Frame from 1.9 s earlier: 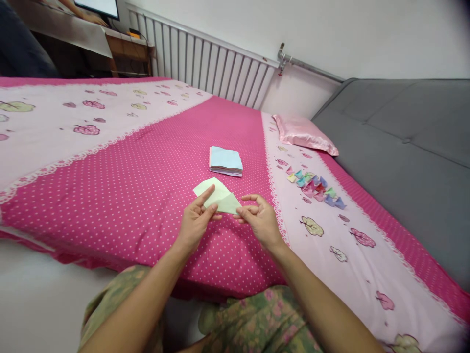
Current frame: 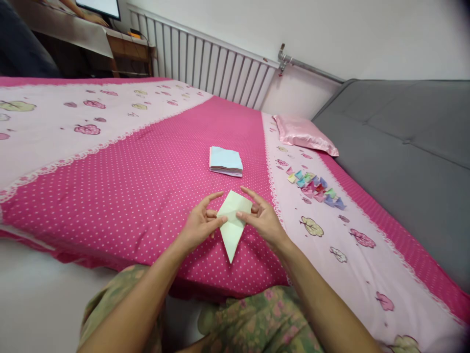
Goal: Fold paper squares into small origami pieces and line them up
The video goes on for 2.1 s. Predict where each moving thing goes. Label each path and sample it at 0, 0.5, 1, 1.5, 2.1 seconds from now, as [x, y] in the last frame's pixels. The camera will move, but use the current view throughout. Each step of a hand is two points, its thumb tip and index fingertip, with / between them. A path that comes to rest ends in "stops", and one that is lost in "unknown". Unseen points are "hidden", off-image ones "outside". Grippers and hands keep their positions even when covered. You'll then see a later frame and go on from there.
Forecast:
left hand: [229, 217]/[223, 194] [228, 216]/[230, 206] [230, 223]/[229, 208] [228, 218]/[228, 212] [224, 213]/[224, 210]
right hand: [239, 212]/[244, 185] [245, 205]/[241, 196] [235, 222]/[232, 206] [234, 217]/[233, 211] [240, 210]/[240, 207]

